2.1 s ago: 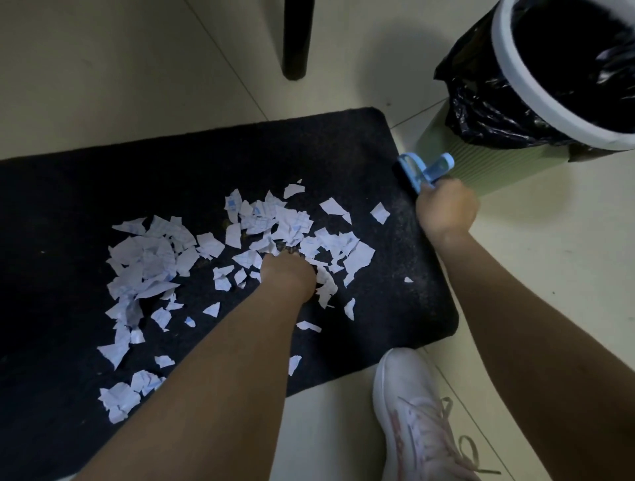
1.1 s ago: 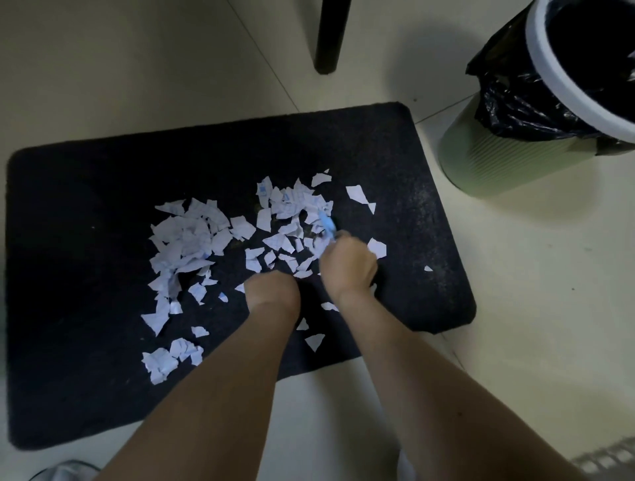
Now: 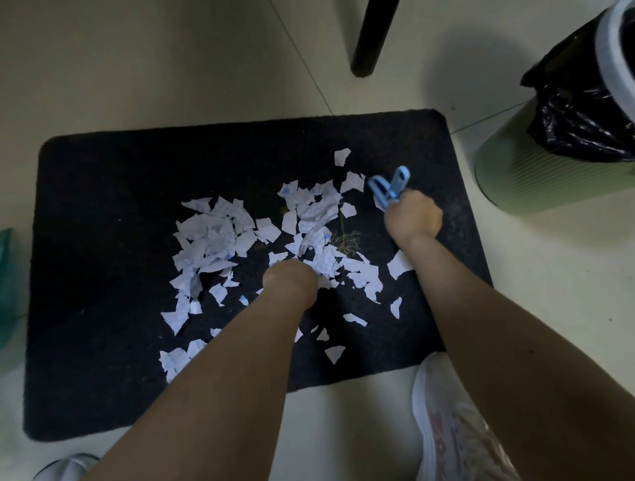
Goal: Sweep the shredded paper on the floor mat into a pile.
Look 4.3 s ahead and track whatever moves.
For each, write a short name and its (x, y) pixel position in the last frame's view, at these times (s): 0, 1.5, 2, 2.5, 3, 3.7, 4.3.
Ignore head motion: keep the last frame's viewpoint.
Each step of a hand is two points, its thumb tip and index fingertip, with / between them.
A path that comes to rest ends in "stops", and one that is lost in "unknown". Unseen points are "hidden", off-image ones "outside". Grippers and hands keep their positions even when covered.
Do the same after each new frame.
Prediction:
small blue hand brush: (387, 191) (357, 155) (356, 159) (296, 192) (269, 134) (281, 223) (418, 236)
white shredded paper scraps: (270, 246) (270, 242) (261, 251) (255, 258) (252, 256) (236, 265) (251, 268)
left hand: (296, 289)/(297, 282) (289, 280)/(290, 279) (271, 289)/(268, 262) (268, 287)/(265, 268) (270, 287)/(268, 263) (254, 335)/(256, 315) (309, 326)/(309, 320)
right hand: (396, 200)/(396, 203) (365, 159)/(368, 166) (354, 146)/(367, 174) (293, 194)/(292, 187) (263, 134)/(274, 131) (281, 229)/(278, 215) (421, 236)/(422, 225)

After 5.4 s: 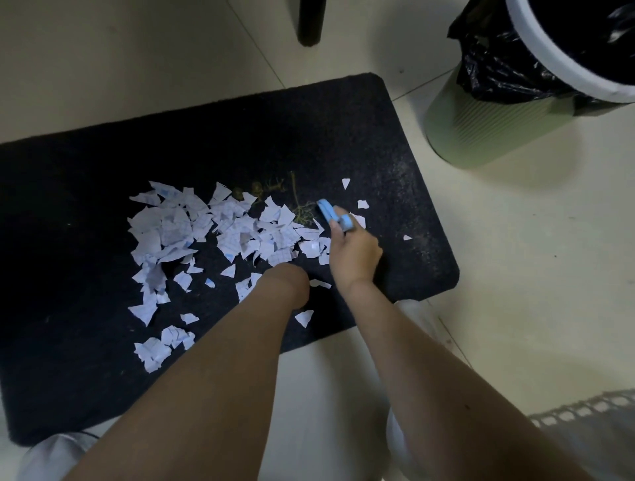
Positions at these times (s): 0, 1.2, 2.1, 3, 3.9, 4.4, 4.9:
small blue hand brush: (332, 216) (378, 164) (366, 192) (349, 224) (316, 194) (304, 170) (352, 163)
white shredded paper scraps: (213, 236) (212, 236) (212, 236) (209, 235) (199, 231) stops
left hand: (290, 292)/(288, 292) (288, 289)/(286, 291) (281, 302)/(287, 277) (282, 302)/(283, 284) (260, 303)/(265, 290) stops
right hand: (338, 220)/(334, 207) (378, 158)/(378, 155) (368, 190)/(369, 194) (349, 227)/(352, 220) (317, 196)/(321, 185) (308, 170)/(309, 158) (355, 157)/(357, 159)

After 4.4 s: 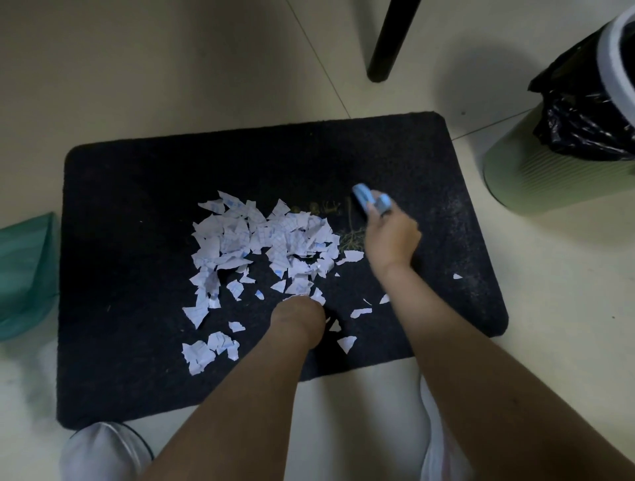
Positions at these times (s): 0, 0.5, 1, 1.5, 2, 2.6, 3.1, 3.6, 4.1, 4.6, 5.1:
small blue hand brush: (370, 199) (416, 198) (423, 239) (408, 247) (384, 277) (470, 310) (432, 315) (399, 323) (352, 291) (388, 315) (352, 309)
left hand: (305, 321)/(308, 312) (305, 319)/(310, 312) (308, 320)/(311, 314) (307, 322)/(310, 311) (291, 330)/(291, 325) (297, 348)/(289, 329) (325, 337)/(319, 322) (312, 343)/(320, 322) (293, 342)/(290, 329) (285, 346)/(285, 340) (290, 340)/(286, 335)
right hand: (376, 200)/(376, 188) (421, 192)/(421, 194) (432, 230)/(431, 229) (421, 234)/(417, 232) (398, 270)/(394, 265) (484, 304)/(483, 305) (444, 309)/(443, 305) (415, 319)/(411, 310) (351, 300)/(357, 280) (407, 312)/(394, 309) (367, 303)/(364, 298)

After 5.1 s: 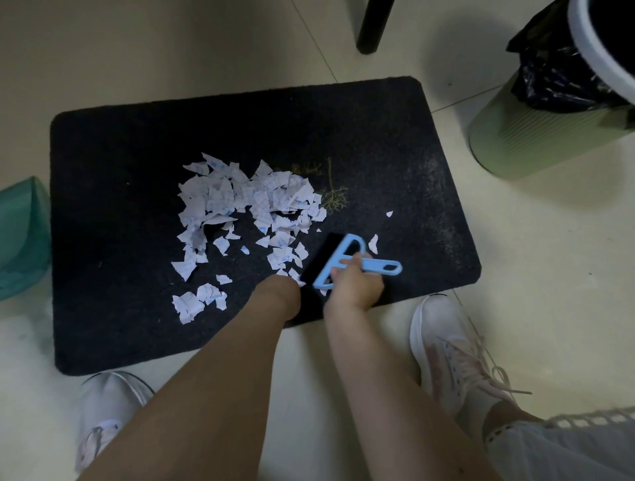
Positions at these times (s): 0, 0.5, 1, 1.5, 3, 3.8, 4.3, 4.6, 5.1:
small blue hand brush: (343, 262) (376, 257) (417, 231) (398, 217) (198, 261) (168, 263) (169, 279) (214, 246) (221, 241)
white shredded paper scraps: (245, 204) (245, 203) (245, 203) (245, 203) (231, 205) (226, 210) (217, 209) (224, 204) (224, 201)
left hand: (285, 294)/(282, 291) (284, 293)/(281, 292) (282, 295)/(279, 294) (282, 293)/(280, 294) (177, 312)/(174, 306) (135, 342)/(138, 336) (146, 339)/(136, 325) (148, 338)/(138, 321) (146, 340)/(133, 319)
right hand: (357, 255)/(354, 251) (384, 246)/(380, 246) (432, 229)/(430, 228) (413, 215)/(412, 208) (200, 245)/(189, 241) (161, 253)/(166, 253) (159, 270)/(160, 263) (210, 239)/(214, 230) (216, 235)/(221, 228)

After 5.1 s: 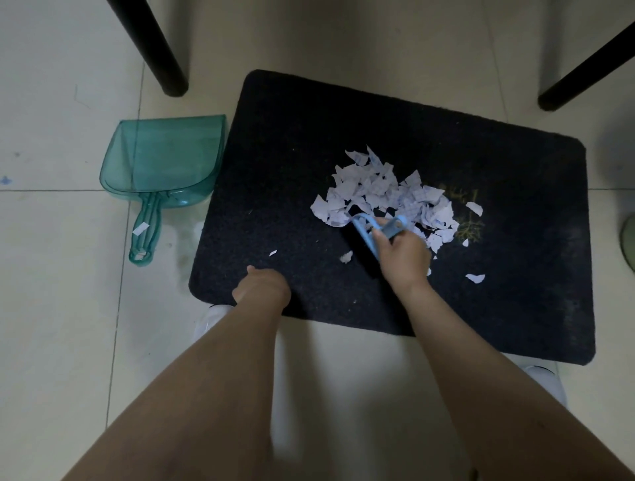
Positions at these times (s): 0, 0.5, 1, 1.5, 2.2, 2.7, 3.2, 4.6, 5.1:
small blue hand brush: (374, 233) (260, 244) (289, 245) (296, 253) (356, 209) (357, 220) (388, 204) (448, 222) (455, 245)
white shredded paper scraps: (387, 198) (386, 207) (386, 207) (386, 207) (395, 200) (404, 197) (409, 193) (405, 192) (407, 198)
left hand: (269, 292)/(256, 267) (256, 285)/(252, 284) (256, 291)/(253, 284) (259, 288)/(254, 282) (262, 284)/(258, 279) (269, 284)/(262, 284) (278, 289)/(267, 288) (365, 297)/(356, 260) (386, 304)/(380, 269)
right hand: (376, 227)/(375, 221) (262, 241)/(257, 233) (291, 234)/(296, 242) (298, 232)/(302, 245) (358, 207)/(351, 231) (361, 209)/(358, 232) (396, 187)/(391, 198) (451, 218)/(440, 210) (454, 243)/(445, 235)

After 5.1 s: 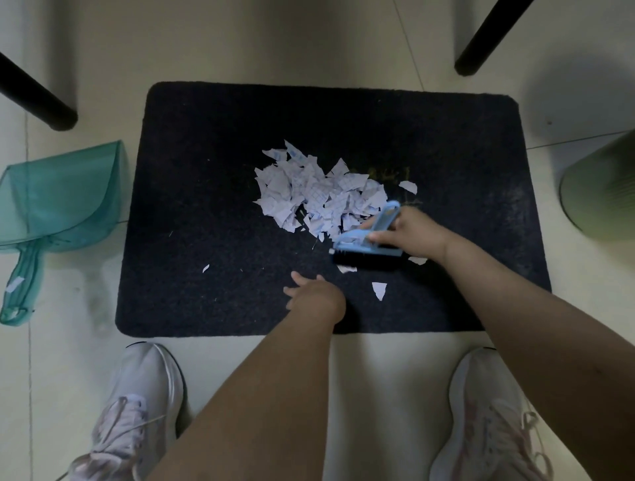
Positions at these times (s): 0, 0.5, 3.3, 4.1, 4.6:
small blue hand brush: (369, 239) (385, 254) (356, 214) (300, 216) (192, 203)
white shredded paper scraps: (317, 196) (325, 200) (311, 193) (309, 188) (289, 205)
left hand: (320, 310)/(315, 273) (320, 305)/(309, 273) (291, 299)/(293, 286) (288, 276)/(287, 277) (162, 233)/(166, 230)
right hand: (368, 237)/(357, 230) (384, 252)/(374, 246) (354, 217)/(367, 208) (306, 201)/(305, 205) (191, 192)/(197, 204)

